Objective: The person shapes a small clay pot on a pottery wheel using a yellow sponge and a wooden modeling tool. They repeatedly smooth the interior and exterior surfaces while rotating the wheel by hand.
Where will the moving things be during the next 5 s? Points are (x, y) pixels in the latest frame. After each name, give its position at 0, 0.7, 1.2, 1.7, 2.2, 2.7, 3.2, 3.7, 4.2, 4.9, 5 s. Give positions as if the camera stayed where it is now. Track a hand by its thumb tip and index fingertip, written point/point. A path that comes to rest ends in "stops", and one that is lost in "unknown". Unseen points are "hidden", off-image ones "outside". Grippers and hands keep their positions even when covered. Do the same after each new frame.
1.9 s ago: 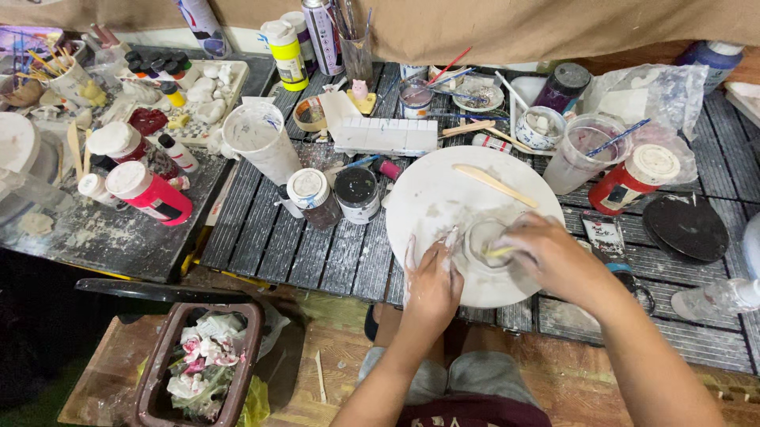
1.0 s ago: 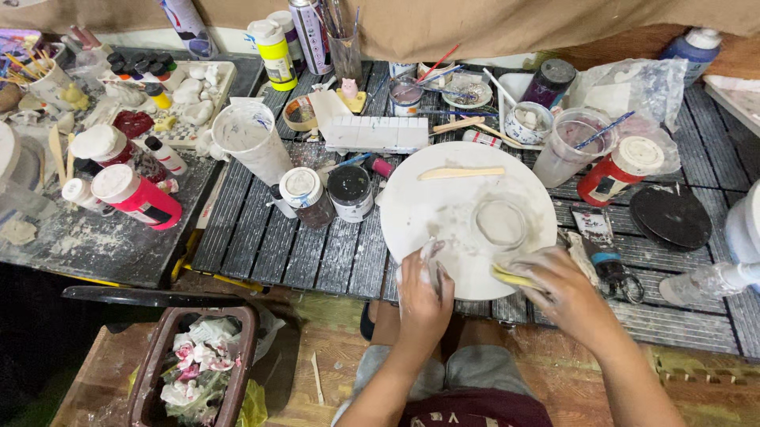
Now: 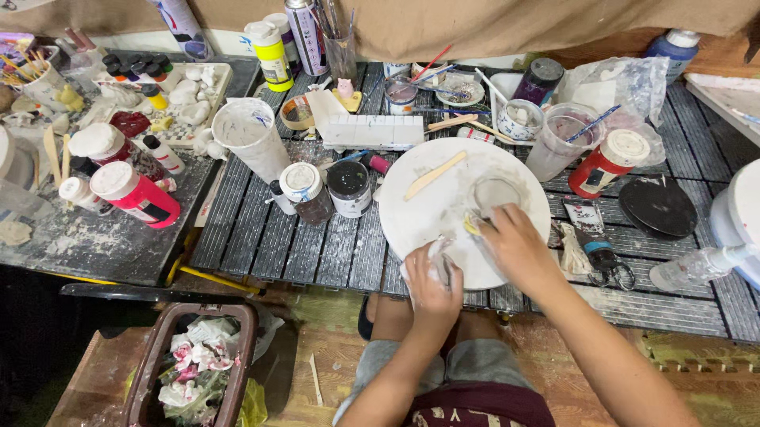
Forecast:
yellow sponge: (474, 225) (520, 232) (520, 233) (488, 243) (496, 241) (506, 249) (496, 261) (565, 266) (535, 245) (538, 253) (540, 254)
round white pottery wheel: (464, 213) (465, 210) (468, 210) (471, 209) (472, 211) (477, 212) (476, 215) (478, 224) (482, 231) (476, 228) (476, 228)
small gray clay pot: (496, 198) (498, 191) (502, 198) (505, 202) (504, 206) (508, 213) (500, 224) (489, 237) (482, 246) (473, 242) (472, 243)
left hand: (453, 266)/(443, 242) (463, 271)/(456, 245) (442, 264)/(445, 247) (431, 260)/(434, 235) (426, 256)/(434, 233) (419, 247)/(423, 223) (414, 228)/(418, 220) (438, 263)/(436, 234) (444, 280)/(437, 235) (441, 276)/(431, 242) (442, 276)/(430, 243)
right hand: (487, 242)/(480, 223) (527, 247)/(522, 228) (529, 244)/(522, 233) (504, 261)/(499, 243) (506, 256)/(499, 243) (522, 264)/(513, 253) (506, 276)/(501, 263) (572, 266)/(582, 256) (544, 241)/(552, 228) (552, 249)/(556, 231) (555, 248)/(557, 231)

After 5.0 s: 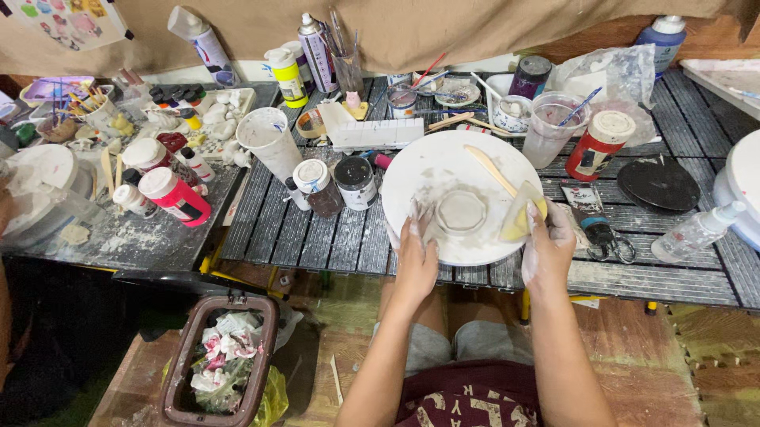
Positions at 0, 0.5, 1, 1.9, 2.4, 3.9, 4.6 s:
yellow sponge: (520, 216) (517, 221) (501, 235) (517, 235) (494, 233) (510, 187) (450, 183)
small gray clay pot: (460, 211) (457, 211) (448, 208) (445, 207) (443, 207) (452, 202) (463, 208)
left hand: (433, 242)/(422, 214) (438, 252)/(422, 216) (450, 257)/(423, 225) (397, 246)/(390, 230) (390, 228)/(388, 216) (416, 235)/(402, 206) (424, 231)/(409, 198)
right hand: (533, 208)/(535, 195) (531, 216)/(531, 203) (514, 229)/(514, 215) (532, 230)/(531, 215) (504, 245)/(500, 231) (511, 186)/(512, 167) (464, 191)/(448, 182)

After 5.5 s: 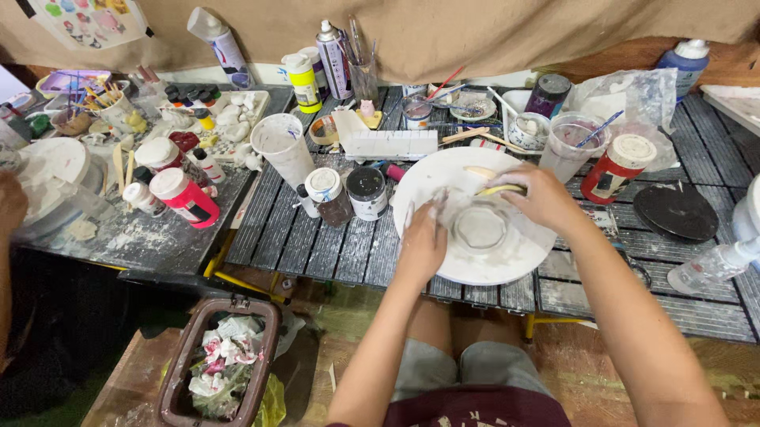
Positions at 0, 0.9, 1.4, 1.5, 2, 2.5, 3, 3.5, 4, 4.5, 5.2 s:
yellow sponge: (500, 190) (476, 192) (488, 181) (489, 195) (485, 186) (467, 185) (468, 174) (514, 199) (520, 214) (522, 208) (494, 244)
round white pottery wheel: (475, 215) (473, 202) (473, 202) (473, 202) (472, 199) (472, 199) (472, 199) (472, 199) (474, 202) (473, 205) (471, 196)
small gray clay pot: (480, 228) (476, 218) (476, 218) (476, 220) (477, 216) (476, 218) (477, 216) (481, 214) (485, 216) (489, 218) (501, 195)
left hand: (440, 229)/(439, 200) (434, 208)/(426, 177) (433, 212)/(427, 184) (434, 214)/(428, 187) (438, 215)/(433, 186) (435, 216)/(431, 186) (433, 215)/(429, 186) (445, 224)/(442, 195) (453, 233)/(449, 203) (462, 239)/(452, 211) (452, 235)/(447, 203)
right hand: (502, 197)/(491, 184) (478, 199)/(465, 193) (489, 192)/(481, 177) (493, 202)/(481, 189) (492, 193)/(483, 180) (471, 192)/(460, 184) (473, 182)/(461, 175) (513, 192)/(509, 179) (521, 207)/(517, 194) (518, 208)/(519, 189) (501, 261)/(497, 238)

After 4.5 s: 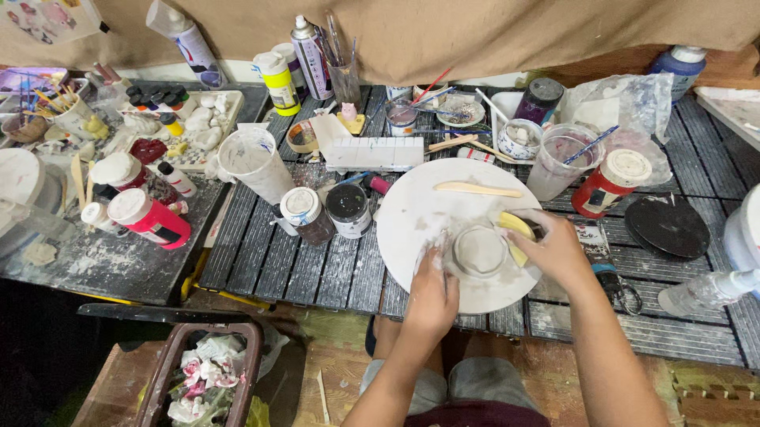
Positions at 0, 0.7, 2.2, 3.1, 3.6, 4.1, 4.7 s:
yellow sponge: (515, 235) (486, 278) (479, 231) (497, 232) (491, 257) (518, 263) (521, 270)
small gray clay pot: (480, 250) (493, 230) (487, 198) (486, 199) (495, 210) (499, 224) (497, 232)
left hand: (451, 273)/(440, 241) (440, 272)/(434, 238) (423, 254)/(411, 227) (414, 250)/(410, 224) (409, 244)/(387, 221) (409, 250)/(369, 228) (414, 263)/(378, 246)
right hand: (511, 235)/(512, 214) (493, 296)/(489, 273) (486, 249)/(482, 233) (512, 247)/(504, 237) (503, 275)/(505, 264) (532, 279)/(534, 268) (532, 292)/(526, 273)

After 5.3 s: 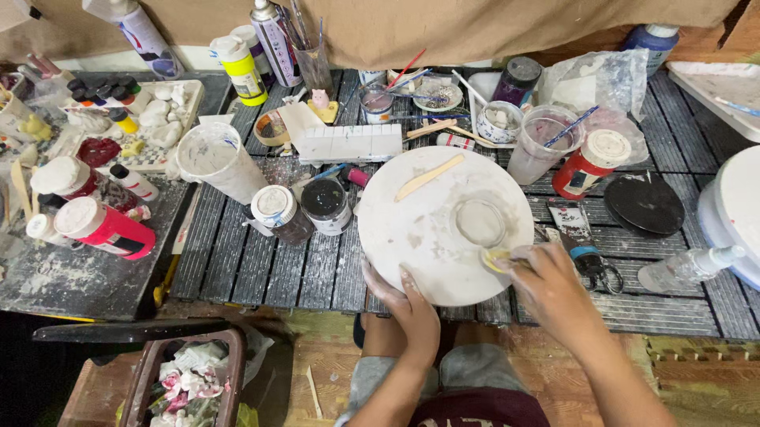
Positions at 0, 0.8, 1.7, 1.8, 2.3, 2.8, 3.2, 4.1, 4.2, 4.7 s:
yellow sponge: (495, 260) (477, 255) (499, 270) (478, 279) (543, 238) (503, 248) (522, 274) (567, 286) (571, 284) (498, 231)
round white pottery wheel: (445, 225) (447, 226) (446, 228) (447, 227) (446, 229) (445, 230) (449, 236) (458, 252) (457, 250) (451, 242)
small gray clay pot: (481, 222) (481, 219) (472, 237) (469, 240) (464, 243) (465, 243) (471, 246) (475, 263) (463, 265) (439, 255)
left hand: (405, 274)/(365, 262) (414, 278)/(372, 270) (375, 245)/(339, 226) (373, 237)/(344, 218) (369, 242)/(343, 221) (374, 250)/(355, 232) (383, 265)/(360, 245) (418, 311)/(403, 270) (395, 295)/(388, 258) (411, 246)/(407, 218)
right hand: (514, 285)/(502, 264) (503, 276)/(483, 252) (518, 281)/(508, 278) (500, 293)/(490, 285) (546, 232)/(550, 210) (507, 237)/(508, 228) (537, 261)/(539, 253) (595, 290)/(595, 273) (586, 290)/(584, 274) (496, 239)/(489, 221)

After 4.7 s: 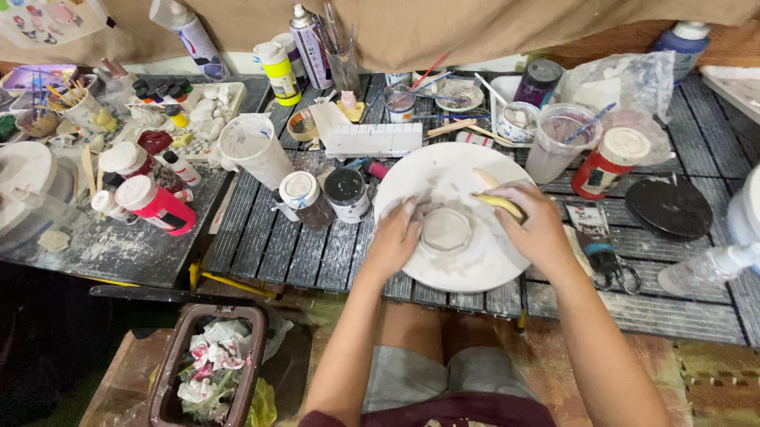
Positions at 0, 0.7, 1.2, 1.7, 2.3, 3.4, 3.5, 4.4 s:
yellow sponge: (500, 205) (475, 188) (462, 167) (486, 198) (450, 208) (457, 199) (463, 196) (448, 211)
round white pottery wheel: (457, 217) (455, 200) (451, 198) (451, 193) (444, 192) stops
small gray clay pot: (445, 229) (441, 217) stops
left hand: (419, 220)/(417, 195) (408, 216)/(404, 182) (403, 219)/(401, 183) (419, 233)/(410, 187) (417, 234)/(408, 187) stops
right hand: (498, 213)/(492, 196) (471, 195)/(470, 178) (460, 179)/(452, 161) (483, 209)/(475, 190) (448, 219)/(445, 202) (456, 209)/(449, 194) (459, 205)/(454, 189) (450, 219)/(443, 202)

